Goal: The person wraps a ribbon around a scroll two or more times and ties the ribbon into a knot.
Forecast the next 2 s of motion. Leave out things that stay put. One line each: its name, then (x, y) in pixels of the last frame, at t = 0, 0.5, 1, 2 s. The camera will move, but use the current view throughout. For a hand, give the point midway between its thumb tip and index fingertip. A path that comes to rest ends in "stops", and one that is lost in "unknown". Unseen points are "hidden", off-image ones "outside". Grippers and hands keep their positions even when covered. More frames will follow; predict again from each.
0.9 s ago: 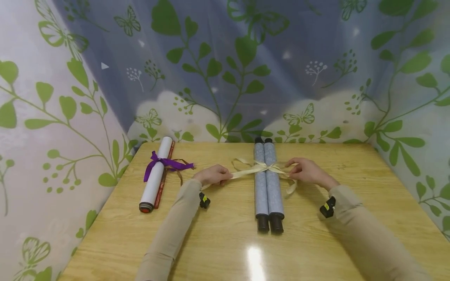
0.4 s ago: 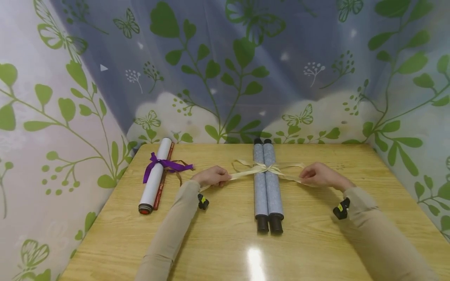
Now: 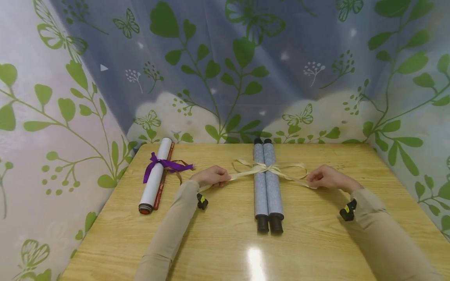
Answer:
left hand: (227, 179) (226, 185) (225, 183) (217, 181)
right hand: (304, 182) (308, 188) (310, 189) (311, 177)

